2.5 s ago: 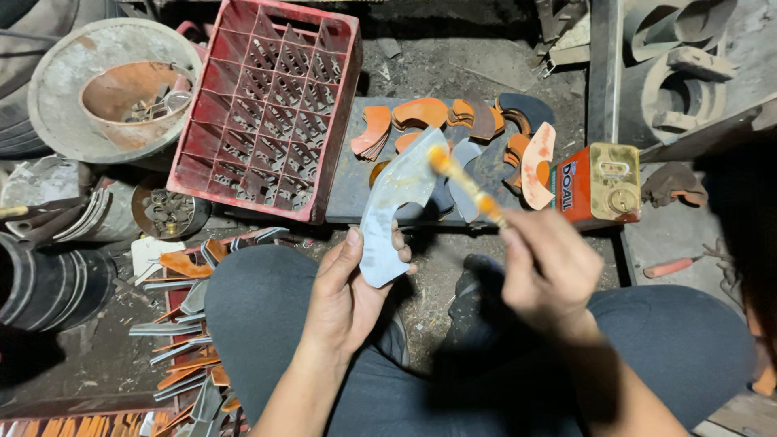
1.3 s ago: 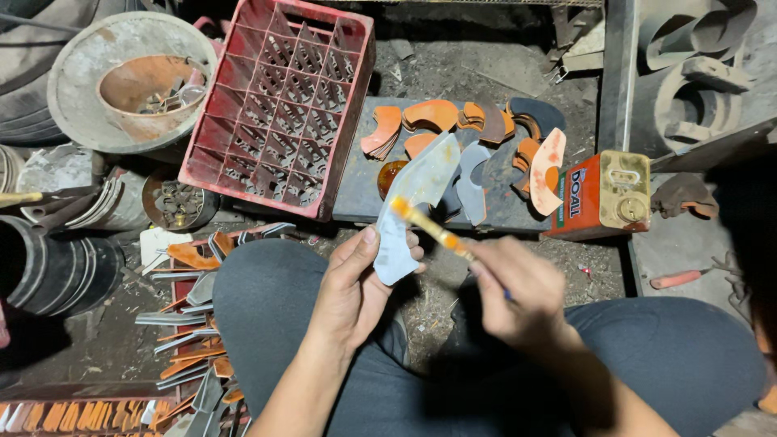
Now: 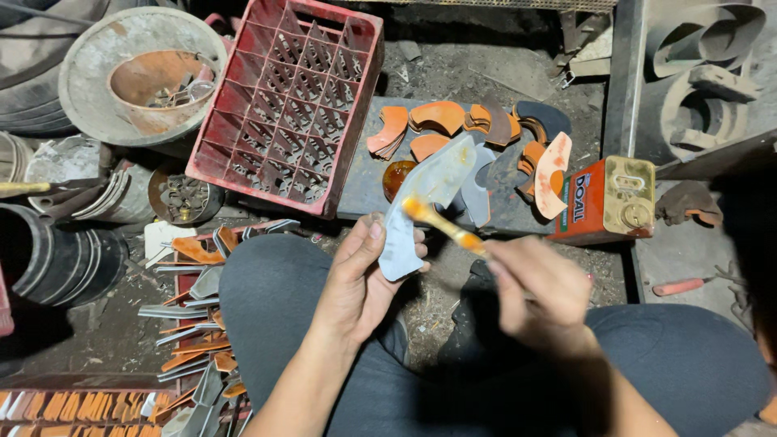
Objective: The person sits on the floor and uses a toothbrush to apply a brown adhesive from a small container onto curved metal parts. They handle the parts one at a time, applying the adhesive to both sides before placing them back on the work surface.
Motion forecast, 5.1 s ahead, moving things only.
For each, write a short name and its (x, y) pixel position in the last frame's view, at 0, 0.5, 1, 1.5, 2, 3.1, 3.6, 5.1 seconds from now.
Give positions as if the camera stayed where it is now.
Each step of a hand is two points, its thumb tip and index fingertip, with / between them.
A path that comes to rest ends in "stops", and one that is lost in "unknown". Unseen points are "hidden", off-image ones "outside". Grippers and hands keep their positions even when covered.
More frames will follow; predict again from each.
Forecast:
glue-stained yellow toothbrush: (469, 242) (485, 217) (516, 197) (549, 179) (519, 221) (506, 212) (504, 220) hidden
pale blue-grey curved notched part: (413, 200) (412, 202) (416, 200) (423, 204) (475, 167) (458, 178) (457, 178) (386, 152)
left hand: (375, 228)/(391, 222) (375, 229)/(405, 223) (374, 229)/(398, 229) (393, 236)/(407, 231) (434, 215)/(430, 179) (411, 229)/(418, 202) (412, 228)/(416, 201) (365, 202)/(344, 176)
right hand: (504, 252)/(497, 236) (510, 237)/(504, 224) (535, 224)/(533, 211) (568, 208)/(571, 196) (542, 242)/(543, 227) (536, 233)/(529, 217) (536, 236)/(528, 219) (413, 209)/(418, 188)

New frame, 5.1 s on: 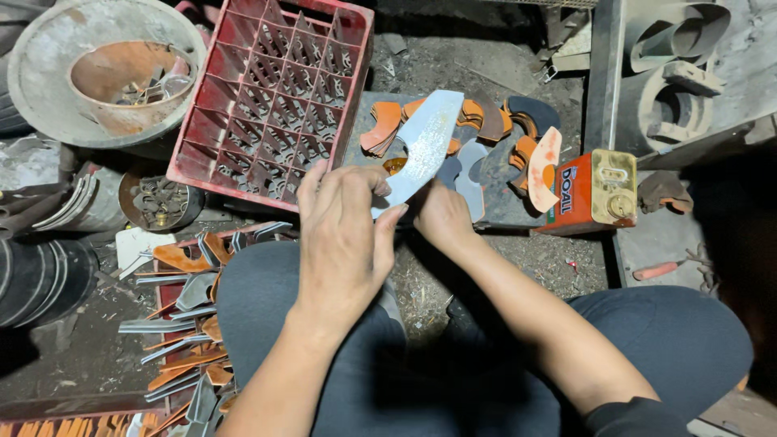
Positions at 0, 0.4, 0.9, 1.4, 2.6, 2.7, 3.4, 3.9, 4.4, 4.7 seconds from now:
glue-stained yellow toothbrush: hidden hidden (469, 165) (470, 169) (431, 209) (434, 199) (473, 164) (471, 167) (454, 194) (511, 186)
pale blue-grey curved notched part: (421, 158) (416, 153) (410, 147) (407, 156) (412, 160) (412, 159) (404, 155) (406, 159) (402, 161) (412, 171)
left hand: (397, 209)/(378, 184) (392, 204)/(373, 178) (388, 202)/(361, 184) (386, 210)/(358, 194) (388, 208)/(362, 188) (385, 210)/(360, 190) (382, 205)/(355, 184) (383, 210)/(358, 190) (376, 212)/(356, 190) (380, 221)/(371, 194)
right hand: (417, 208)/(422, 187) (424, 198)/(430, 188) (482, 193)/(481, 183) (479, 204)/(477, 190) (440, 211)/(438, 208) (443, 208)/(440, 200) (483, 199)/(483, 183) (481, 199)/(480, 187) (466, 203)/(463, 194) (535, 214)/(535, 199)

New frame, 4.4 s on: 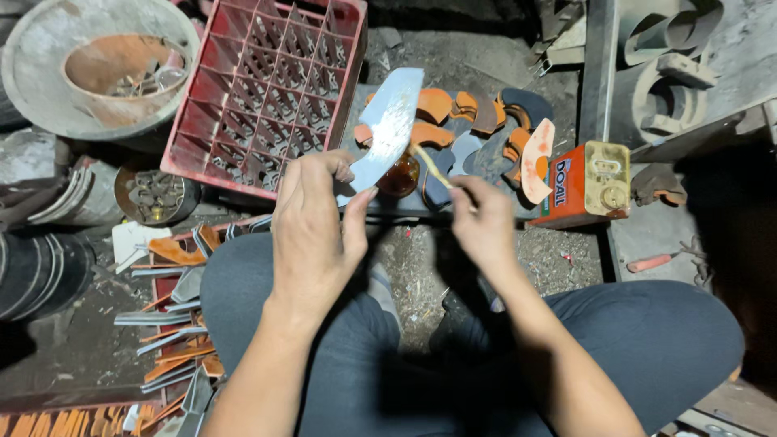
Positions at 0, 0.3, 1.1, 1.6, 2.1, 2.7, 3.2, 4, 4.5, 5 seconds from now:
glue-stained yellow toothbrush: (444, 181) (497, 169) (505, 167) (469, 192) (497, 176) (524, 161) (480, 199) (537, 157) (508, 183) (477, 210)
pale blue-grey curved notched part: (387, 142) (398, 153) (441, 163) (433, 168) (435, 167) (439, 165) (433, 156) (444, 166) (451, 167) (436, 156)
left hand: (362, 193)/(341, 170) (368, 203)/(358, 175) (404, 211)/(402, 179) (396, 215)/(398, 182) (398, 216)/(401, 183) (397, 216)/(399, 185) (396, 208)/(393, 176) (402, 215)/(401, 188) (405, 218)/(410, 189) (403, 211)/(393, 181)
right hand: (456, 190)/(453, 181) (521, 195)/(520, 181) (517, 195)/(515, 178) (494, 208)/(494, 193) (507, 202)/(506, 187) (528, 193)/(529, 179) (513, 215)/(509, 200) (546, 188)/(545, 174) (533, 201)/(532, 184) (497, 234)/(494, 220)

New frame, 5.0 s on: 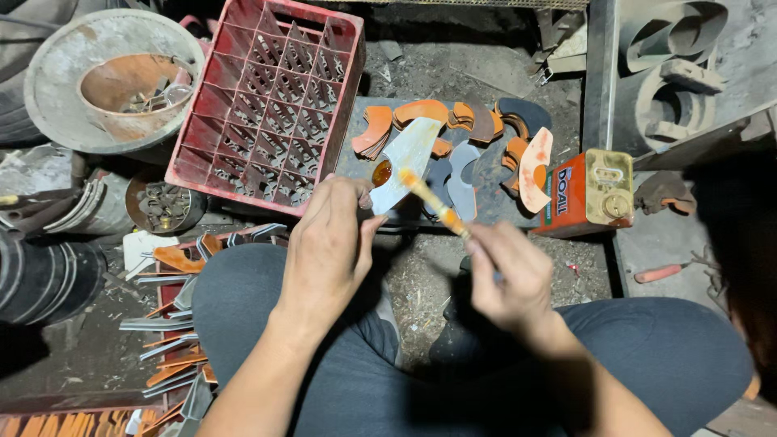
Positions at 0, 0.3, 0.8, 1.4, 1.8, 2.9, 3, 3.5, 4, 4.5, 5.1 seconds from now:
glue-stained yellow toothbrush: (452, 220) (446, 223) (468, 198) (474, 199) (576, 148) (498, 181) (570, 149) (476, 211) (552, 166) (535, 175) (470, 208)
pale blue-grey curved notched part: (406, 168) (407, 168) (407, 177) (426, 183) (422, 148) (407, 189) (408, 183) (382, 194) (446, 218) (468, 230) (406, 174)
left hand: (376, 221)/(362, 192) (376, 222)/(364, 192) (375, 227)/(368, 199) (386, 231)/(384, 200) (387, 210)/(373, 196) (370, 216)/(382, 215) (368, 218)/(379, 216) (394, 232)/(395, 193) (379, 244)/(342, 189) (442, 228)/(459, 207) (391, 198)/(387, 171)
right hand: (473, 243)/(468, 230) (470, 241)/(464, 227) (491, 221)/(488, 208) (505, 217)/(503, 203) (578, 186)/(578, 176) (518, 205)/(516, 198) (570, 175)/(565, 176) (489, 227)/(445, 238) (524, 222)/(519, 231) (523, 221)/(523, 234) (490, 216)/(486, 221)

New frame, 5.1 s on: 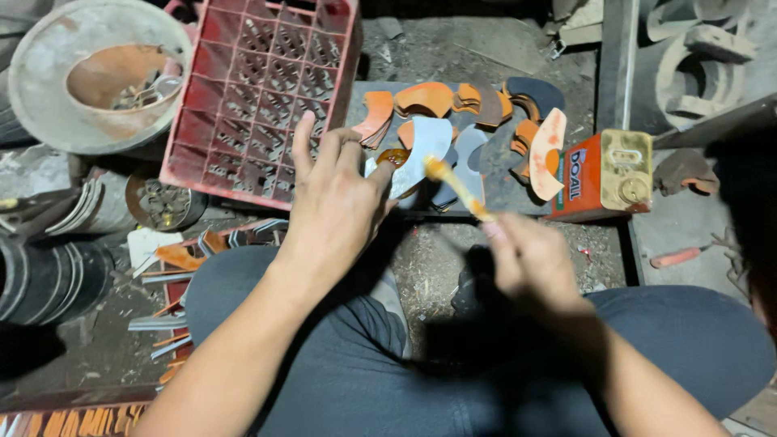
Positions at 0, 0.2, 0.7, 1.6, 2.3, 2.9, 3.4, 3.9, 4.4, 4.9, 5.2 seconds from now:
glue-stained yellow toothbrush: (477, 209) (449, 211) (503, 163) (411, 173) (442, 175) (447, 164) (470, 166) (428, 214) (476, 186) (472, 209) (489, 212)
pale blue-grey curved notched part: (407, 177) (400, 184) (387, 187) (360, 164) (329, 169) (328, 157) (333, 163) (367, 181) (377, 179) (392, 183) (409, 184)
left hand: (390, 204)/(385, 174) (373, 200)/(374, 176) (353, 202)/(357, 186) (349, 192)/(338, 163) (331, 199)/(317, 161) (328, 190)/(311, 157) (329, 196)/(313, 163) (352, 212)/(345, 178) (360, 208)/(357, 174) (367, 207)/(371, 178) (375, 202)/(384, 178)
right hand: (499, 219)/(494, 222) (470, 226)/(475, 233) (501, 185)/(513, 196) (427, 186)/(425, 172) (449, 194)/(454, 189) (449, 196)/(455, 191) (478, 188)/(484, 183) (449, 229)/(454, 222) (481, 212)/(484, 208) (501, 214)/(504, 210) (511, 221)/(515, 215)

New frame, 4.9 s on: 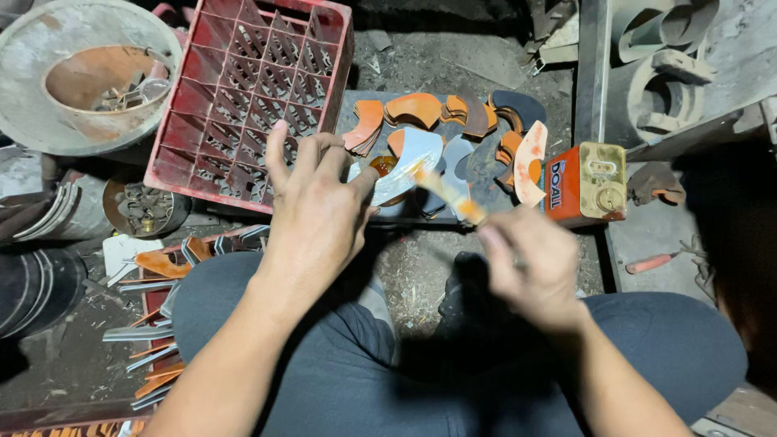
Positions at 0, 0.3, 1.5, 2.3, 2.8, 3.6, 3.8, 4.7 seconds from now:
glue-stained yellow toothbrush: (469, 211) (485, 214) (502, 193) (504, 199) (474, 212) (498, 203) (477, 214) (489, 230)
pale blue-grey curved notched part: (392, 185) (409, 186) (425, 198) (427, 201) (416, 196) (408, 189) (407, 190) (416, 229)
left hand: (367, 207)/(372, 179) (375, 203)/(385, 179) (374, 211)/(395, 187) (379, 210)/(394, 190) (375, 211)/(387, 189) (369, 209)/(379, 192) (373, 212)/(384, 187) (394, 240)/(433, 229)
right hand: (497, 216)/(499, 211) (506, 222)/(510, 217) (521, 217)/(523, 212) (517, 221)/(519, 218) (497, 230)/(499, 225) (507, 229)/(508, 225) (498, 230)/(502, 228) (515, 242)/(524, 239)

